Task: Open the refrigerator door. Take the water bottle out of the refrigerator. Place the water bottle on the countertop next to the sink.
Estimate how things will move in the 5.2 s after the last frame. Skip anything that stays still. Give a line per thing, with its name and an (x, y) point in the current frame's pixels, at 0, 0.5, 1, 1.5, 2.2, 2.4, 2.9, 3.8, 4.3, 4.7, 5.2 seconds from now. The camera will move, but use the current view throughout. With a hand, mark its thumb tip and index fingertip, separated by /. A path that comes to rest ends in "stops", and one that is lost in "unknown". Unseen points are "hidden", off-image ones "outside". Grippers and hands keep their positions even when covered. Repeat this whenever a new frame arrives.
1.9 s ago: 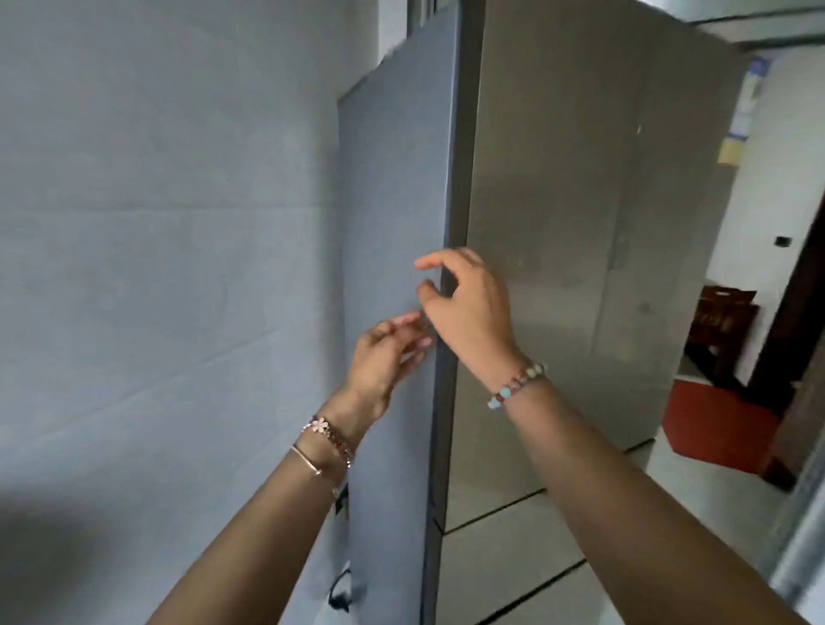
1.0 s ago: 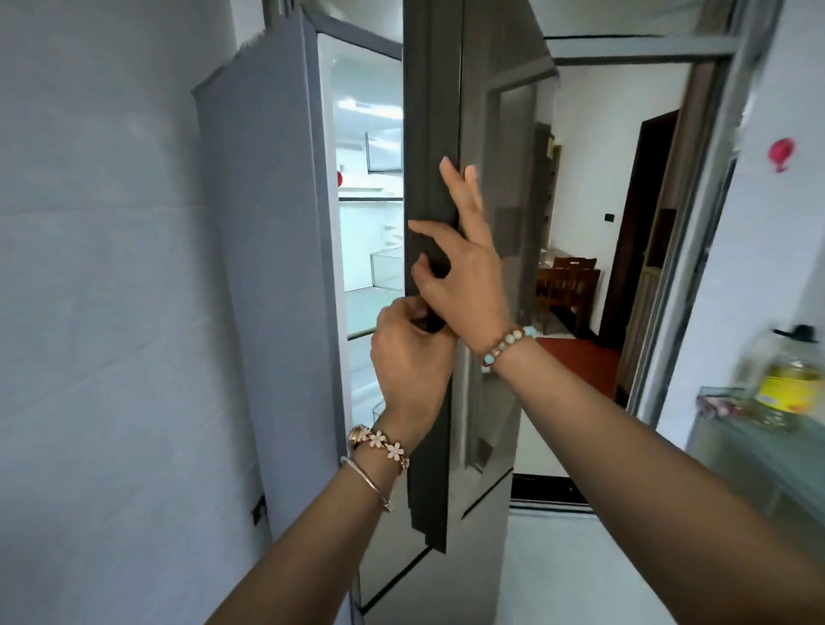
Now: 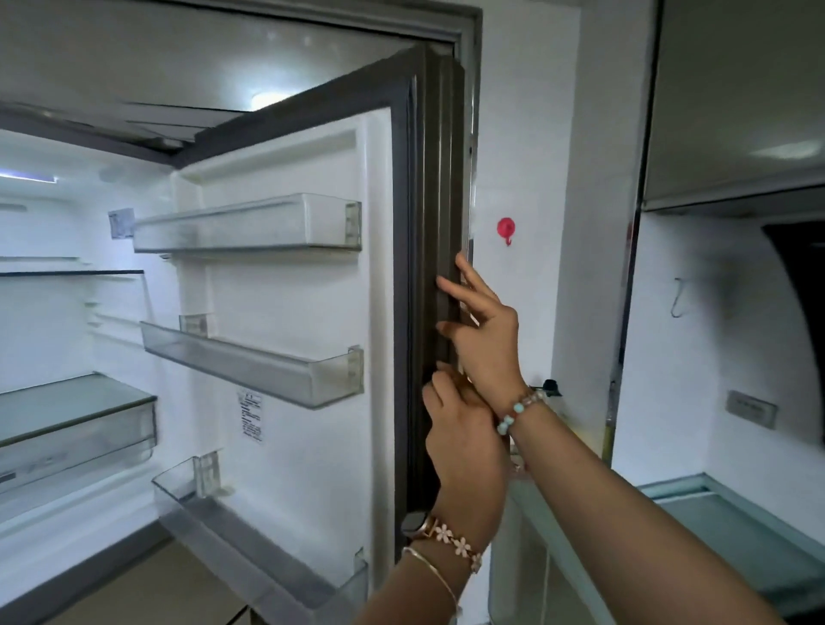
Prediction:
grey upper refrigerator door: (309, 341) (339, 331) (367, 315) (293, 332) (293, 332) (293, 332) (293, 332) (293, 332) (293, 332) (293, 332) hidden
left hand: (497, 424)/(462, 389) (512, 352)/(489, 334) (504, 359)/(489, 330) (348, 277)/(357, 268) outside outside outside outside outside outside unknown
right hand: (444, 326)/(440, 275) (474, 305)/(475, 267) (476, 294)/(478, 264) (431, 258)/(437, 232) (75, 352)/(58, 338) outside outside outside outside outside unknown

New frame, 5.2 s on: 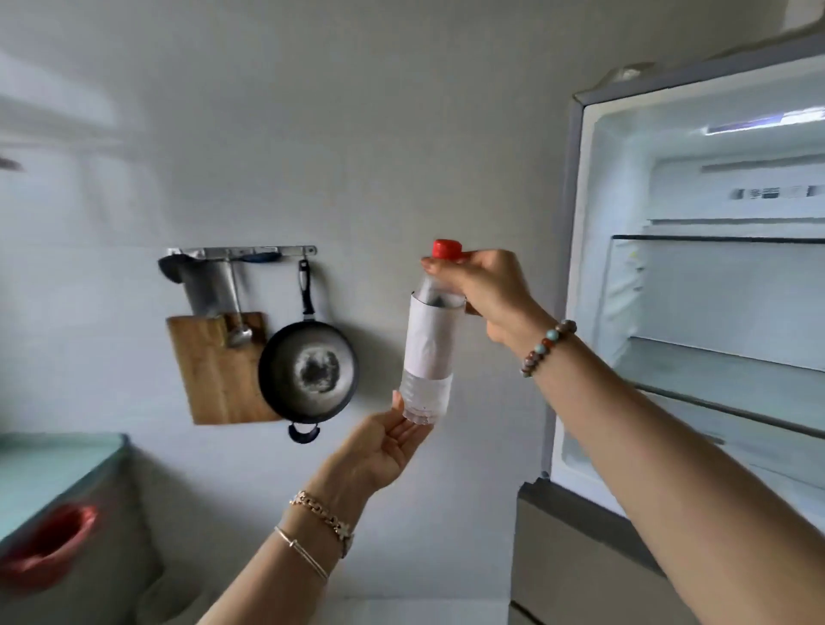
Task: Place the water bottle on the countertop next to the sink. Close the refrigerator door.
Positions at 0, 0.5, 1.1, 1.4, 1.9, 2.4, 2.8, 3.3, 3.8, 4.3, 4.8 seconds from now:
clear water bottle with red cap: (432, 335) outside hidden hidden hidden hidden hidden hidden hidden hidden hidden
left hand: (387, 401)/(409, 411) outside unknown
right hand: (401, 267)/(418, 281) outside unknown

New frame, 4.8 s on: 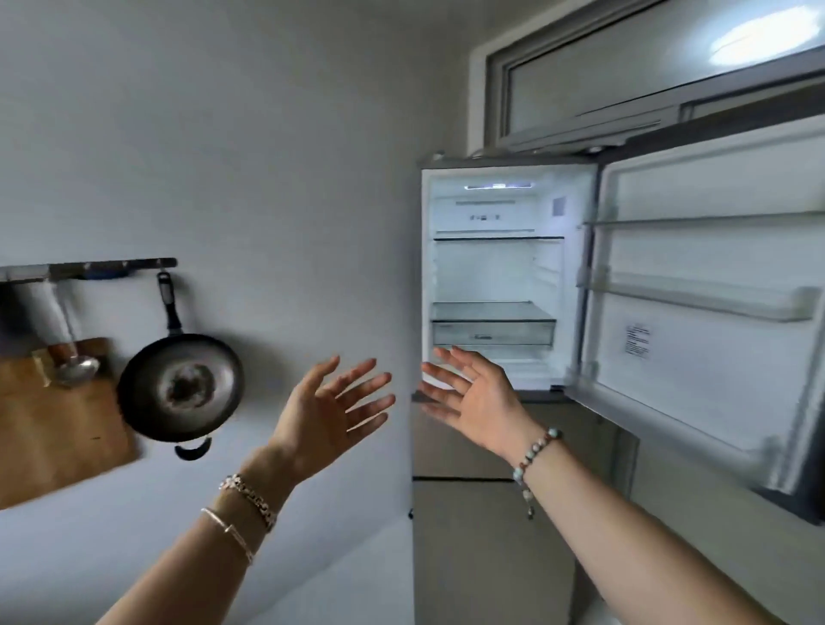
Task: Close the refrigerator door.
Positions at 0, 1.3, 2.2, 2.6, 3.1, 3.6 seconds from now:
grey upper refrigerator door: (709, 296) (733, 271) (704, 277) (563, 264) (477, 247) (465, 247)
left hand: (360, 363)/(387, 366) outside (693, 336)/(649, 308) (469, 318)/(468, 296) (407, 299)/(418, 283) (408, 290)/(412, 282)
right hand: (455, 359)/(443, 358) outside (658, 269)/(701, 233) (462, 281)/(484, 235) (413, 269)/(416, 240) (409, 270)/(413, 241)

